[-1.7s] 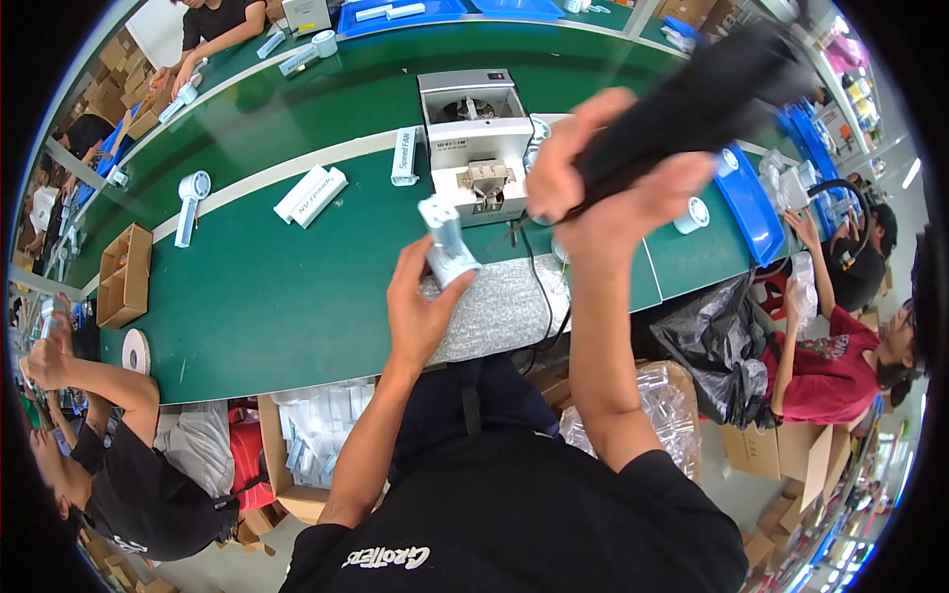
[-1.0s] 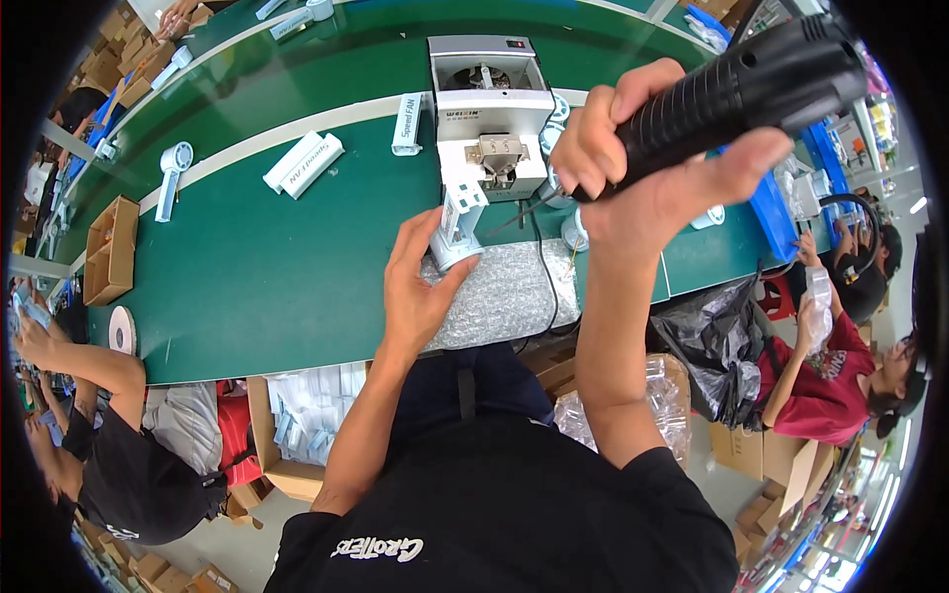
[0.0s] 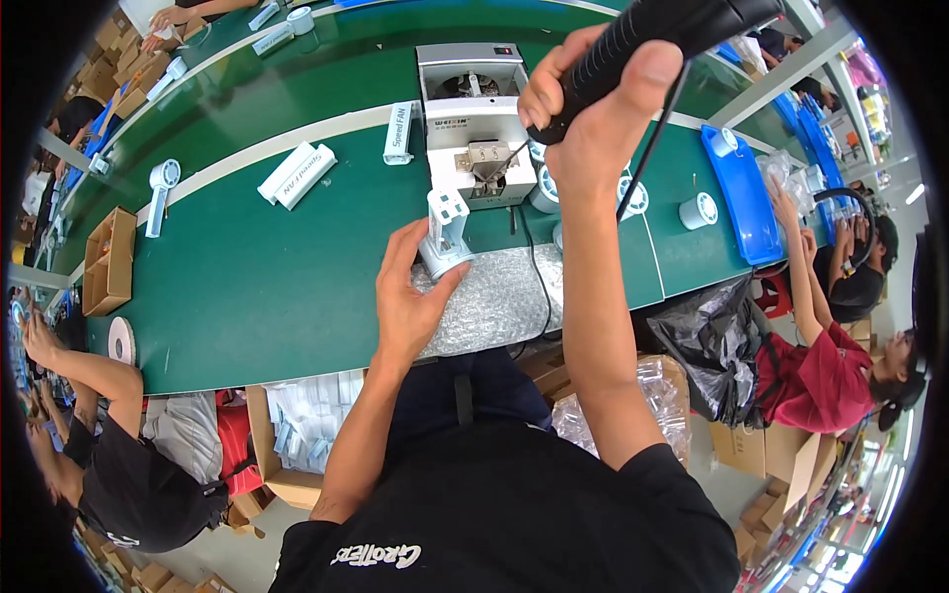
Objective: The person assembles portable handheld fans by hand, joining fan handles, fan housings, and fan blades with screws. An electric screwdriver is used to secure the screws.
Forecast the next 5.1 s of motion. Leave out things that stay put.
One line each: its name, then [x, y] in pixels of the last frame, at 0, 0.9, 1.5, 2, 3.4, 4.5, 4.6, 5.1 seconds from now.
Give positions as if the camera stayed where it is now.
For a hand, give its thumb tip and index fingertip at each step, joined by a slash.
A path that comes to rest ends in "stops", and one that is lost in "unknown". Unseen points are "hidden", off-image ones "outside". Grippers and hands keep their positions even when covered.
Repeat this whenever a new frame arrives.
black electric screwdriver: [630, 52] [591, 77] [467, 22] [752, 47] [781, 92] [626, 69] [616, 65] [564, 71]
light blue handheld fan assembly: [445, 236] [440, 241] [423, 262] [458, 229] [445, 236] stops
left hand: [462, 269]/[433, 222] [463, 268]/[434, 222] [428, 262]/[403, 225] [454, 264]/[427, 226] [461, 271]/[431, 228] [466, 267]/[437, 217] stops
right hand: [650, 42]/[561, 66] [607, 102]/[483, 126] [463, 92]/[441, 139] [748, 51]/[672, 36] [816, 136]/[722, 41] [720, 134]/[516, 24] [710, 133]/[503, 25] [642, 130]/[465, 39]

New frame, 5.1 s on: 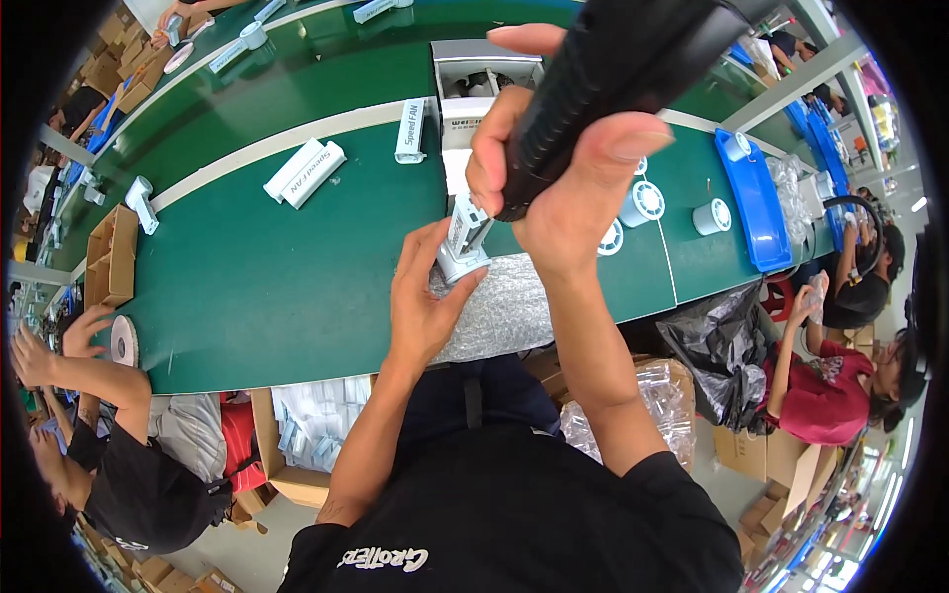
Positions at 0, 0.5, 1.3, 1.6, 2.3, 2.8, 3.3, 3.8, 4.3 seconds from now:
black electric screwdriver: [608, 82] [613, 87] [775, 189] [783, 217] [787, 305] [782, 329] [779, 300] [713, 188] [682, 152]
light blue handheld fan assembly: [466, 242] [465, 241] [525, 214] [525, 214] [525, 214] [525, 214] [524, 226] [473, 237] [468, 241]
left hand: [480, 272]/[454, 221] [479, 271]/[451, 219] [491, 308]/[465, 269] [493, 294]/[494, 283] [481, 273]/[503, 263] [499, 278]/[522, 259] [490, 286]/[478, 236] [477, 273]/[451, 220] [476, 276]/[450, 221]
right hand: [699, 160]/[494, 36] [694, 171]/[495, 46] [866, 284]/[783, 108] [861, 301]/[773, 143] [828, 403]/[771, 237] [812, 435]/[771, 246] [823, 401]/[770, 228] [767, 345]/[625, 127] [706, 249]/[571, 97]

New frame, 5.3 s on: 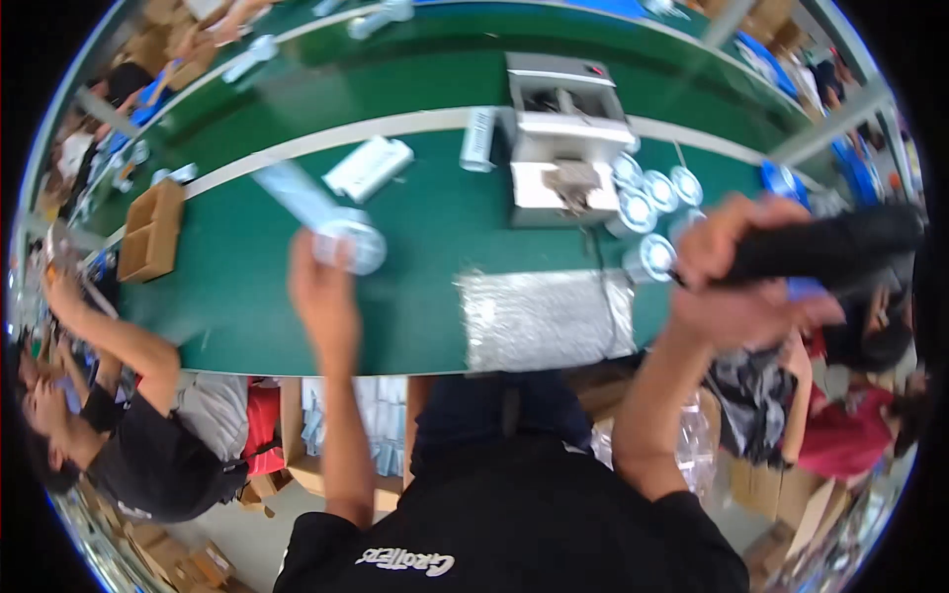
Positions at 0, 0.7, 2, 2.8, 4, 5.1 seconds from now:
black electric screwdriver: [808, 249] [711, 191] [786, 157] [640, 142] stops
light blue handheld fan assembly: [323, 219] [283, 135] stops
light blue fan handle shell: [377, 172] [375, 167] [469, 104] [446, 171] [468, 284] [450, 317]
light blue fan handle shell: [357, 163] [357, 161] [463, 97] [429, 162] [437, 207] [437, 207]
round light blue fan head: [755, 247] [755, 247] [755, 247] [778, 295] [570, 308] [550, 309]
left hand: [358, 247]/[350, 227] [372, 177]/[343, 137] [459, 108]/[459, 112] [448, 189]/[432, 177] [462, 306]/[457, 265] [466, 332]/[460, 303]
right hand: [824, 317]/[748, 197] [738, 261]/[634, 180] [762, 167]/[746, 152] [779, 306]/[795, 278] [544, 332]/[579, 286] [545, 339]/[561, 285]

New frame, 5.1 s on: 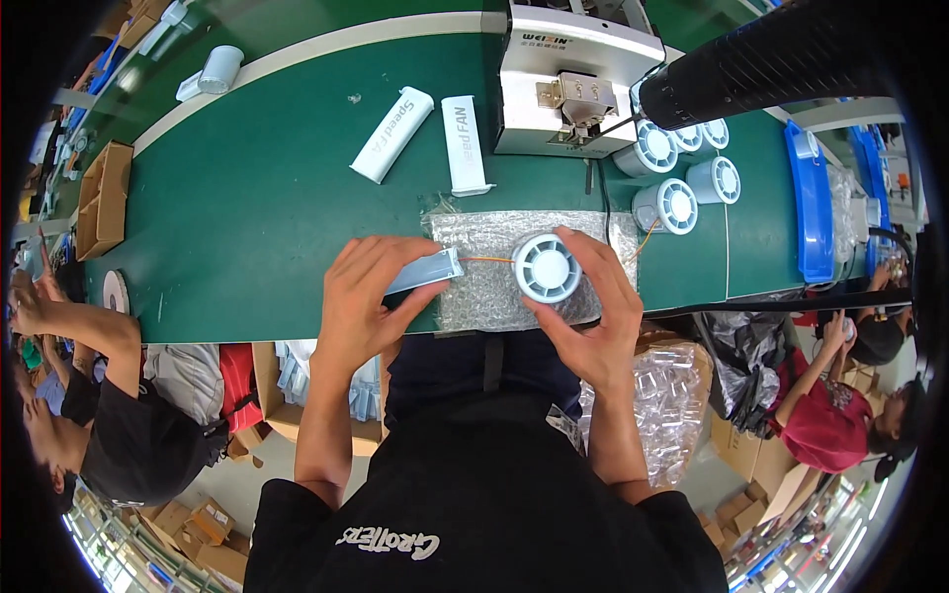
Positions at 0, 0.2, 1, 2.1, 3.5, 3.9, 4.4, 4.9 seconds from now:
light blue fan handle shell: [418, 271] [418, 273] [362, 250] stops
light blue fan handle shell: [391, 135] [391, 135] [391, 135] [536, 306] [572, 295] [607, 286] [639, 243] [644, 263]
round light blue fan head: [546, 267] [525, 270] [440, 248] stops
round light blue fan head: [666, 206] [666, 206] [666, 206] [636, 262] [571, 263] [570, 263] [593, 261] [593, 252]
left hand: [440, 284]/[432, 251] [424, 289]/[434, 253] [374, 178]/[360, 140] [499, 323]/[508, 292] [537, 305]/[554, 255] [580, 306]/[607, 221] [571, 289]/[603, 229] [591, 293]/[608, 215]
right hand: [536, 297]/[560, 234] [521, 298]/[541, 233] [626, 259]/[680, 231] [632, 282]/[654, 236] [604, 278]/[606, 239] [589, 298]/[601, 252] [587, 271]/[622, 222] [620, 266]/[633, 234]

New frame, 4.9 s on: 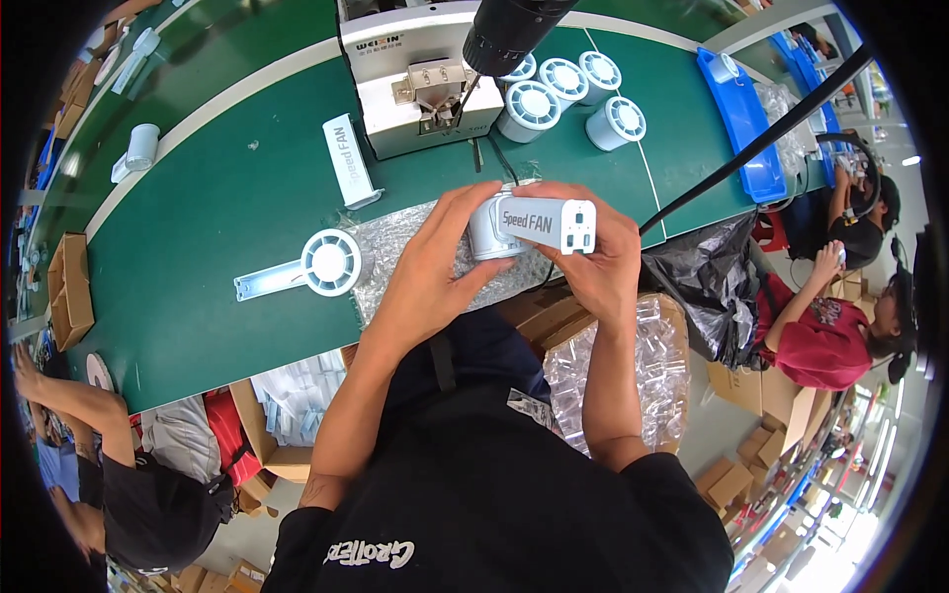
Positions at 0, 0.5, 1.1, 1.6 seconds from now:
black electric screwdriver: [515, 27] [515, 27] [515, 27] [767, 80]
light blue fan handle shell: [543, 222] [533, 226] [520, 211] [499, 206]
round light blue fan head: [495, 227] [493, 228] [486, 227] [467, 225]
left hand: [506, 268]/[499, 187] [498, 270]/[502, 187] [508, 251]/[496, 191] [493, 239]/[469, 183]
right hand: [528, 233]/[530, 198] [525, 238]/[524, 197] [592, 86]/[646, 12] [769, 85]/[715, 65]

